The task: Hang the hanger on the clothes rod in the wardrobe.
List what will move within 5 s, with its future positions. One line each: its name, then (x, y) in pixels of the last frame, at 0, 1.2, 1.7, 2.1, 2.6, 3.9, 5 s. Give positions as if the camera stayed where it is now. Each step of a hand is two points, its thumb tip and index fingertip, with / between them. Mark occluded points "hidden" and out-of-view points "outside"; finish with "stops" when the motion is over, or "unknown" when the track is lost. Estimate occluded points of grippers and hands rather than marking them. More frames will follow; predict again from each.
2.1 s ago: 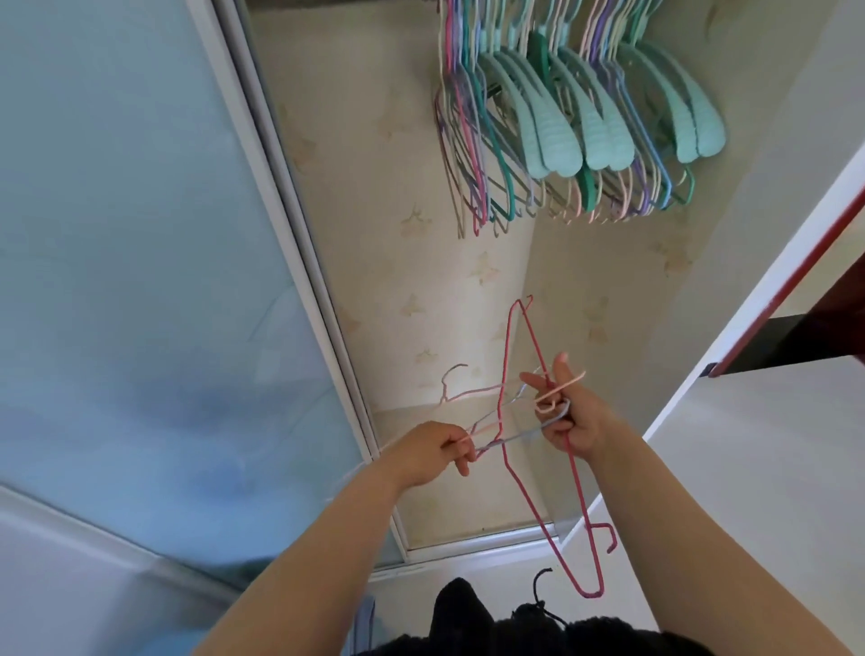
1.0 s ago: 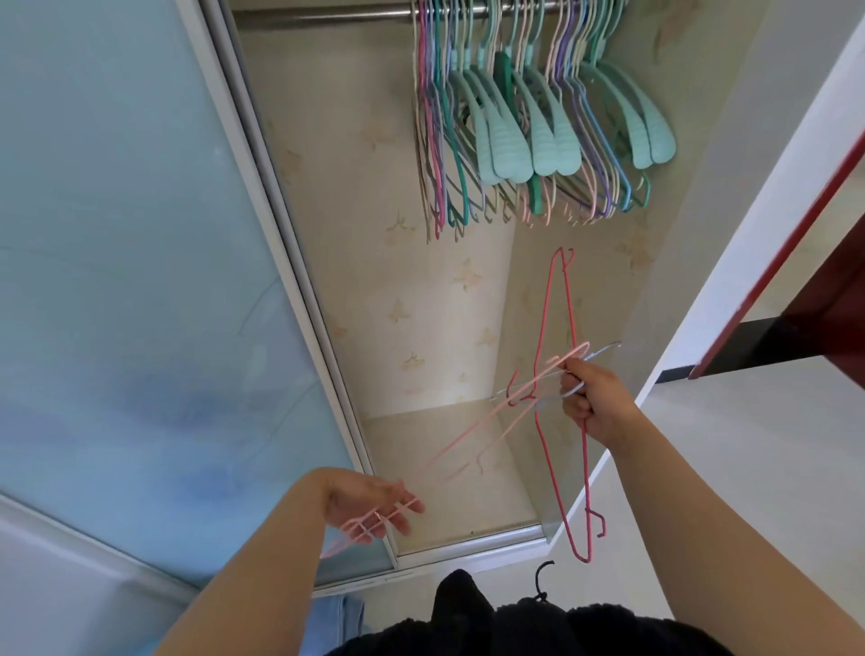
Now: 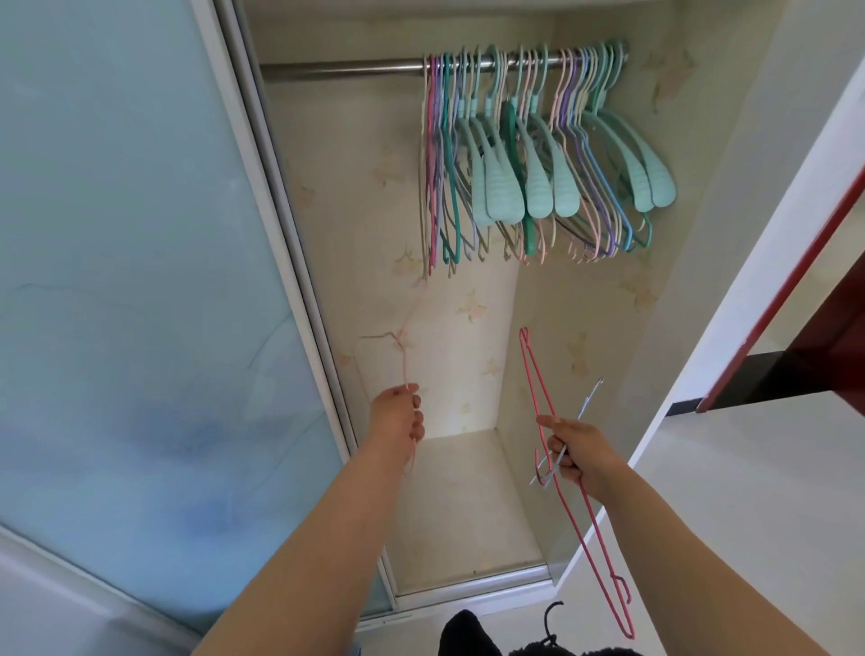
pale pink wire hanger: (408, 365) (429, 174) stops
red wire hanger: (570, 480) (577, 422) (552, 420) (508, 416) (465, 403) (446, 369) (421, 425)
pale lavender wire hanger: (565, 436) (557, 383) (521, 389) (488, 388) (453, 395) (459, 334) (474, 329)
left hand: (403, 405)/(420, 392) (413, 185)/(426, 190) (454, 400)/(457, 418) (472, 425)/(486, 415) (423, 389)/(434, 382) (400, 354)/(405, 392) (389, 410)/(387, 444)
right hand: (552, 427)/(536, 421) (554, 372)/(537, 371) (539, 375)/(531, 363) (536, 382)/(514, 377) (510, 440)/(497, 445) (511, 400)/(503, 408) (522, 384)/(528, 394)

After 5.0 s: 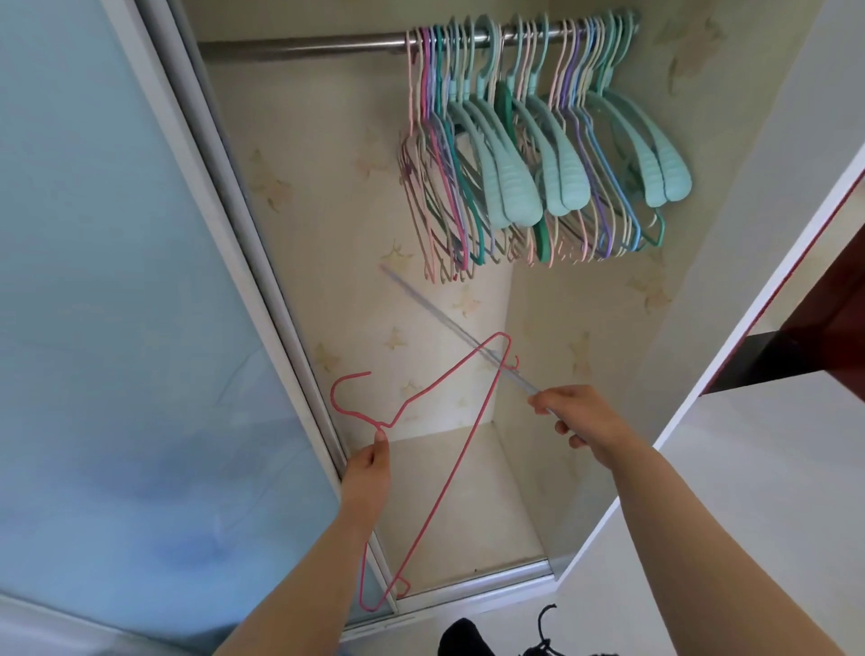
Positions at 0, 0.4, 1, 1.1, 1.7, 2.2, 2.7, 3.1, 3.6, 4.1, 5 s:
red wire hanger: (419, 453) (401, 450) (370, 247) (379, 209) (413, 165) (405, 180) stops
pale lavender wire hanger: (473, 341) (531, 378) (497, 448) (509, 453) (484, 409) (452, 402) (463, 330) (465, 320) (499, 245) (384, 283) (414, 191)
left hand: (383, 431)/(381, 471) (381, 426)/(398, 419) (360, 210)/(355, 178) (365, 176)/(341, 138) (399, 143)/(416, 128) (392, 276)/(423, 324) (320, 258)/(330, 312) (305, 265)/(334, 297) (354, 284)/(389, 326) (341, 234)/(363, 219) (376, 278)/(373, 265)
right hand: (529, 402)/(535, 411) (538, 405)/(549, 420) (543, 435)/(545, 450) (550, 436)/(544, 444) (564, 393)/(551, 389) (546, 366)/(545, 370) (538, 306)/(624, 260) (423, 409)/(512, 307) (510, 376)/(545, 292) (420, 343)/(431, 367) (401, 178)/(417, 225)

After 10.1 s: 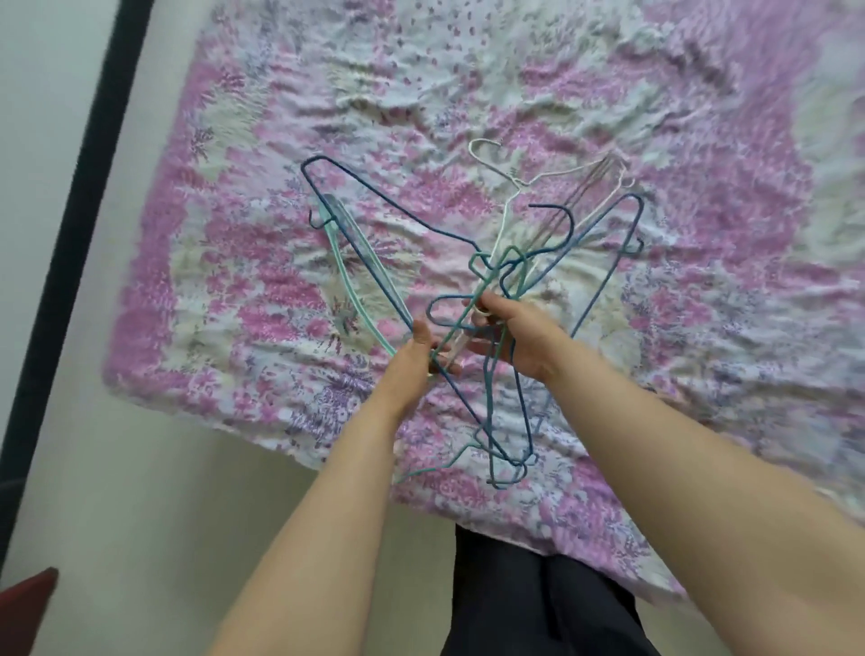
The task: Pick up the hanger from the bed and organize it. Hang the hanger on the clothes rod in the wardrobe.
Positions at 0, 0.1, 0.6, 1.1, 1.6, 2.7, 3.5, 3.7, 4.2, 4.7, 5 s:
mint green plastic hanger: (362, 284) (362, 287) (395, 309) (395, 309) (399, 298) (344, 364) outside outside outside hidden hidden
bunch of blue, green and cream wire hangers: (480, 304) (484, 312) (562, 342) (569, 341) (561, 346) (541, 378) outside outside outside outside outside
cream wire hanger: (554, 216) (554, 223) (688, 214) (680, 253) (661, 279) (632, 307) outside outside hidden hidden hidden
left hand: (423, 311)/(457, 346) (420, 341)/(445, 358) (434, 414)/(427, 411) (462, 359)/(444, 375) (455, 348)/(452, 357) (375, 407)/(381, 412) outside outside outside unknown
right hand: (477, 294)/(466, 310) (480, 305)/(469, 324) (557, 340)/(550, 360) (550, 331)/(550, 355) (539, 345)/(534, 358) (522, 373)/(524, 387) outside outside outside unknown

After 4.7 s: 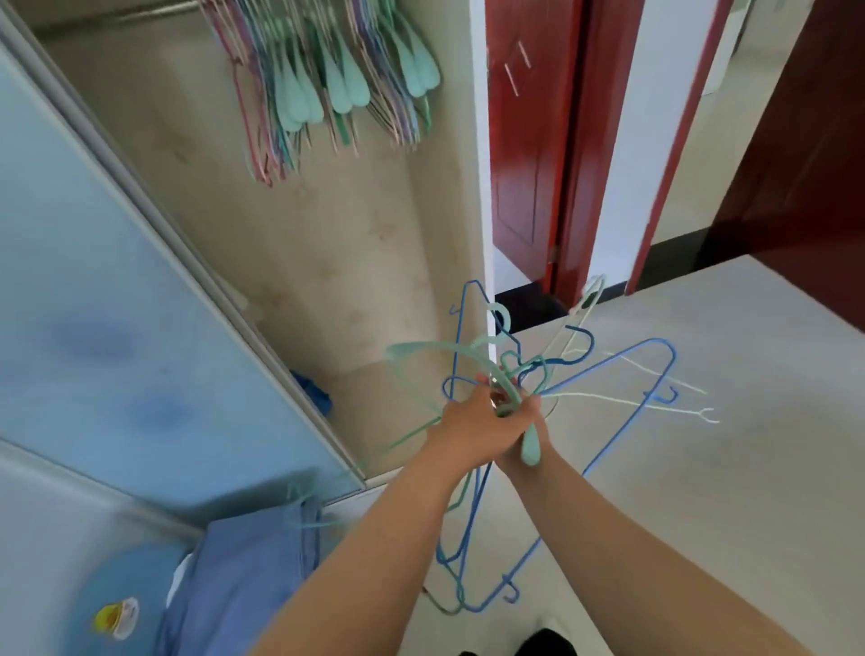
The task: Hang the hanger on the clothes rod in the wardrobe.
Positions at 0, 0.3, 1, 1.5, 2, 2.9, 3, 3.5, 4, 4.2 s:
mint green plastic hanger: (466, 385) (437, 367) (398, 355) (322, 340) (256, 322) (209, 268) (203, 234) (195, 93) (219, 82) (220, 89)
bunch of blue, green and cream wire hangers: (527, 426) (515, 392) (503, 360) (441, 355) (366, 347) (394, 346) (388, 344) (375, 296) (368, 275) (363, 271)
cream wire hanger: (622, 385) (598, 318) (574, 291) (524, 319) (429, 312) (489, 307) (470, 295) (451, 255) (439, 256) (429, 250)
left hand: (541, 394)/(512, 395) (483, 400)/(476, 412) (386, 415)/(374, 408) (304, 416)/(297, 417) (225, 399)/(222, 401) (201, 278)/(207, 289) (196, 235)/(205, 248) (182, 91)/(205, 112) (205, 69)/(220, 84) (207, 68)/(225, 93)
right hand: (501, 369)/(486, 374) (482, 366)/(472, 371) (479, 328)/(474, 338) (426, 322)/(416, 333) (358, 310)/(348, 317) (380, 326)/(381, 337) (372, 328)/(371, 338) (354, 280)/(357, 286) (358, 235)/(352, 238) (354, 227)/(345, 230)

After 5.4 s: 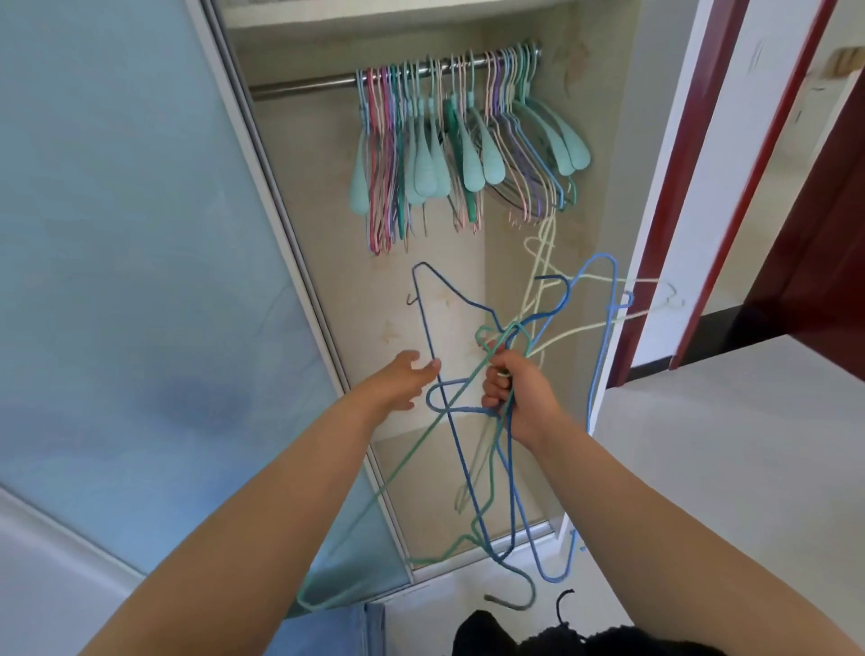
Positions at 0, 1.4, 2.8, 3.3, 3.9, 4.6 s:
bunch of blue, green and cream wire hangers: (503, 399) (581, 433) (636, 502) (597, 485) (597, 494) (609, 460)
cream wire hanger: (588, 308) (693, 289) (576, 272) (450, 276) (405, 255) (383, 298)
left hand: (440, 356)/(430, 359) (468, 357)/(480, 346) (516, 379)/(546, 381) (492, 355)/(508, 355) (458, 304)/(480, 306) (389, 361)/(402, 364)
right hand: (489, 362)/(487, 350) (570, 402)/(557, 361) (580, 470)/(578, 412) (588, 461)/(549, 404) (590, 482)/(547, 440) (604, 431)/(565, 395)

